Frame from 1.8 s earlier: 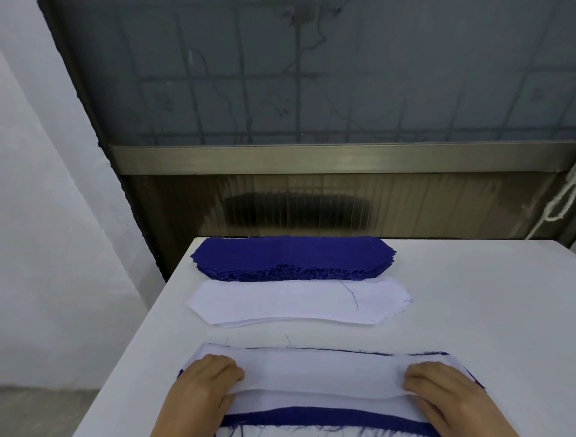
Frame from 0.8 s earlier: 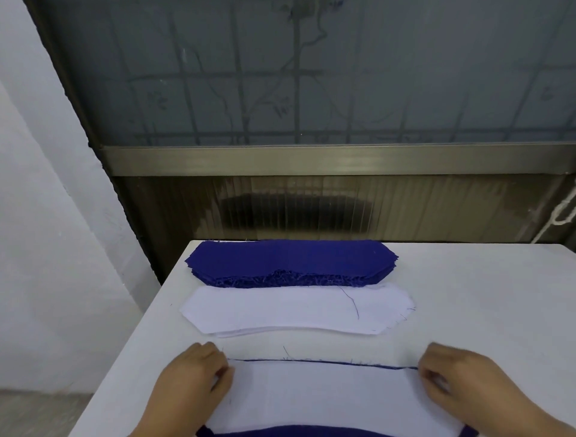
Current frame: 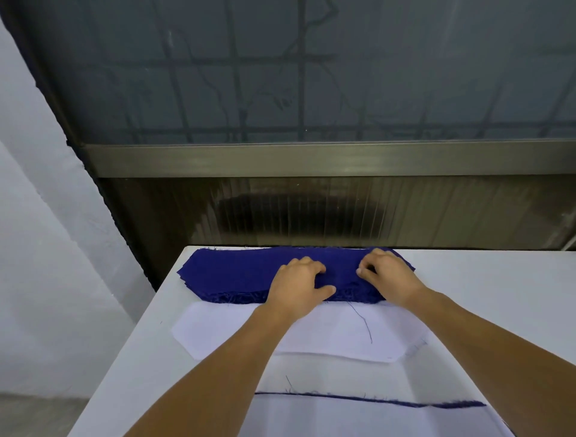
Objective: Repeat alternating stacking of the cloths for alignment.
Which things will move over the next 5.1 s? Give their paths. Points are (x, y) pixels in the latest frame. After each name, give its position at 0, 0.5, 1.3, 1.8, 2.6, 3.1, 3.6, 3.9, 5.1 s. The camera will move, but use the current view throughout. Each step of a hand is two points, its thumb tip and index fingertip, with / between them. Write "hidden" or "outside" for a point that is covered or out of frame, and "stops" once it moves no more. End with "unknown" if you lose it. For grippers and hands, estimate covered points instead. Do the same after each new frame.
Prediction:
blue cloth strip: (297, 267) (299, 261) (312, 319) (339, 429) outside outside outside outside outside
left hand: (333, 283)/(325, 261) (321, 259)/(322, 261) (241, 332)/(249, 323) outside (176, 395)/(197, 378) outside/(199, 417) outside (230, 378)/(239, 383) (329, 282)/(315, 263)
right hand: (358, 267)/(360, 271) (344, 264)/(350, 263) (407, 341)/(402, 341) outside outside outside outside (454, 402)/(459, 403) (353, 264)/(357, 272)

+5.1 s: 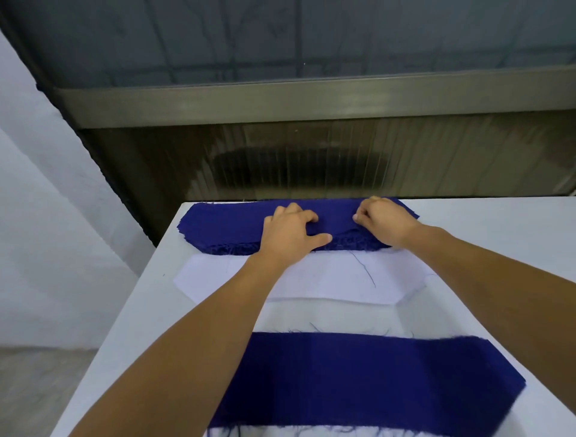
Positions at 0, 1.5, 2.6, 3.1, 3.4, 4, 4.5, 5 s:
blue cloth strip: (299, 219) (345, 370) outside outside stops
white cloth strip: (304, 277) (304, 277) (304, 277) (304, 277) (304, 277) (304, 277) (316, 266) (333, 359)
left hand: (330, 231)/(316, 213) (231, 367)/(246, 368) (221, 408)/(237, 392) (232, 387)/(227, 393) (300, 303)/(304, 295) (343, 276)/(337, 264) (277, 266)/(285, 261) (218, 380)/(233, 370)
right hand: (355, 213)/(359, 222) (457, 396)/(442, 380) (446, 424)/(438, 408) (463, 391)/(466, 394) (391, 290)/(385, 285) (369, 259)/(374, 272) (382, 273)/(380, 270) (459, 383)/(438, 378)

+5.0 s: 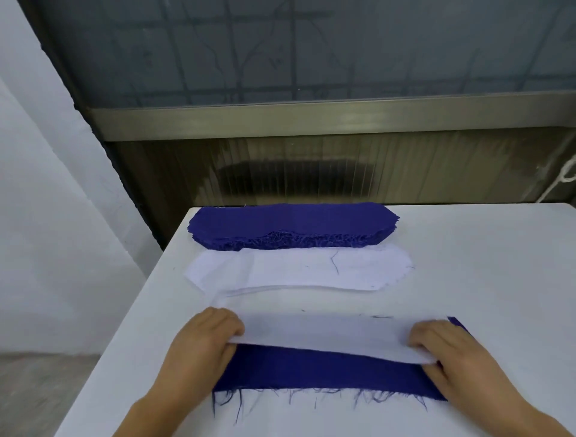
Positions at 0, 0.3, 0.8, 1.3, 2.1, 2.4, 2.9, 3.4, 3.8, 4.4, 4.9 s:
white cloth strip: (322, 334) (323, 337) (323, 338) (324, 348) (327, 353) stops
white cloth strip: (301, 268) (301, 268) (301, 268) (301, 268) (301, 268) (301, 267) (307, 268) (316, 268) (310, 268) (318, 268) (302, 254)
left hand: (223, 354)/(236, 343) (213, 359)/(218, 357) (200, 363)/(216, 342) (216, 361)/(221, 363) (299, 277)/(298, 263) (244, 259)/(234, 254) (325, 272)/(318, 255) (309, 261)/(303, 270) (331, 265)/(320, 267) (308, 264)/(314, 262) (219, 255)/(223, 249)
right hand: (427, 350)/(412, 348) (437, 363)/(420, 359) (439, 357)/(423, 356) (425, 367)/(425, 368) (351, 270)/(351, 268) (351, 268)/(353, 271) (351, 258)/(354, 268) (348, 264)/(355, 268) (350, 256)/(360, 267) (330, 270)/(334, 260) (378, 249)/(372, 248)

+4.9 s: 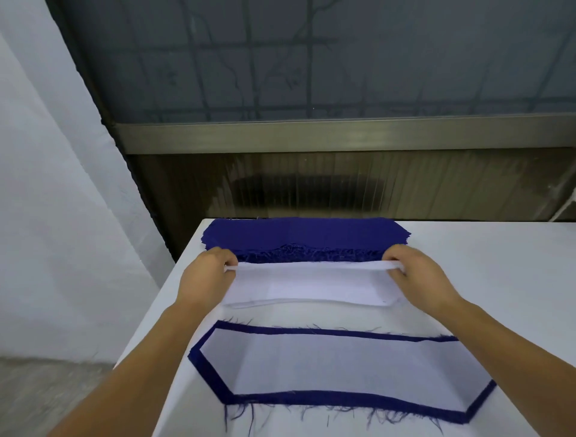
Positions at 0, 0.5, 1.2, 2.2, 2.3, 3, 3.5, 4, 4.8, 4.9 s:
white cloth strip: (313, 268) (342, 361) (341, 364) (351, 367) stops
blue cloth strip: (305, 232) (305, 232) (305, 232) (305, 232) (305, 232) (307, 232) (309, 230) (308, 224) (341, 358) (341, 359)
left hand: (233, 266)/(236, 260) (222, 396)/(244, 371) (252, 384)/(252, 365) (314, 236)/(317, 225) (317, 240)/(319, 229) (334, 244)/(325, 233) (322, 226)/(318, 238) (246, 230)/(251, 227) (220, 384)/(238, 366) (221, 395)/(238, 370)
right hand: (390, 265)/(384, 264) (471, 382)/(445, 375) (446, 378)/(442, 383) (353, 238)/(350, 232) (351, 244)/(351, 240) (347, 231)/(352, 239) (333, 228)/(341, 230) (369, 228)/(364, 227) (474, 425)/(440, 380) (472, 430)/(440, 382)

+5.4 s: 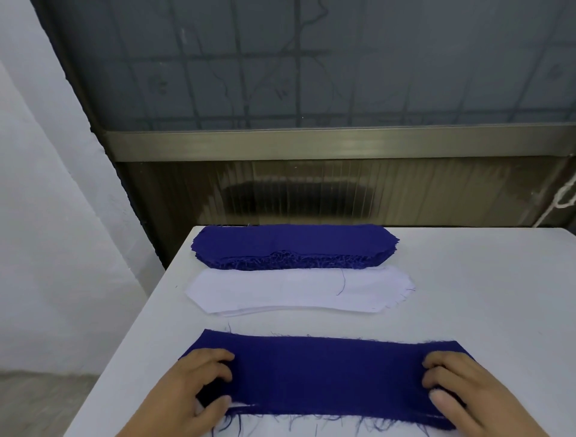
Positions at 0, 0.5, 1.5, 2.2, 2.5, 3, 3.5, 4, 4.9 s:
blue cloth strip: (329, 376) (335, 358) stops
blue cloth strip: (295, 239) (295, 239) (294, 235) (297, 234) (301, 230) (306, 228) (301, 208) (325, 351) (324, 373)
left hand: (227, 410)/(232, 396) (265, 313)/(265, 312) (324, 242)/(323, 240) (308, 242)/(313, 237) (287, 237)/(280, 234) (272, 235)/(276, 232) (221, 212)/(225, 205) (204, 384)/(229, 378) (183, 384)/(215, 368)
right hand: (426, 395)/(427, 397) (395, 297)/(396, 300) (349, 234)/(348, 245) (330, 246)/(335, 239) (360, 238)/(354, 241) (363, 223)/(358, 236) (380, 209)/(370, 208) (427, 350)/(420, 366) (451, 372)/(428, 374)

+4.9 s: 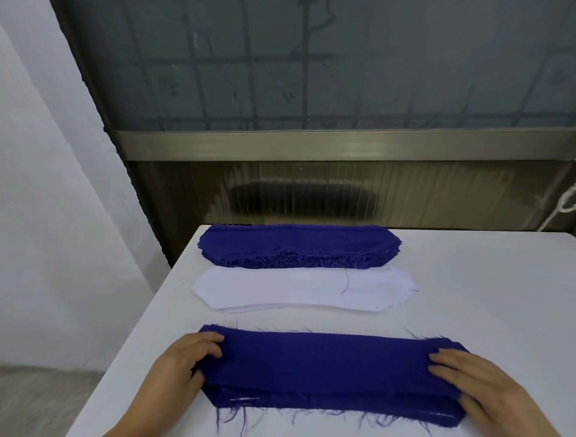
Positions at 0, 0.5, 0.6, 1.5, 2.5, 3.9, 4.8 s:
white cloth strip: (305, 287) (305, 287) (305, 287) (305, 287) (319, 278) (330, 365) (333, 368)
left hand: (189, 377)/(221, 361) (196, 367)/(221, 370) (214, 361)/(223, 370) (326, 295)/(323, 287) (270, 277)/(274, 278) (225, 382)/(240, 378) (330, 297)/(330, 290)
right hand: (452, 369)/(430, 371) (440, 382)/(430, 384) (438, 375)/(433, 385) (366, 296)/(369, 292) (378, 285)/(375, 289) (436, 375)/(425, 380) (363, 298)/(365, 296)

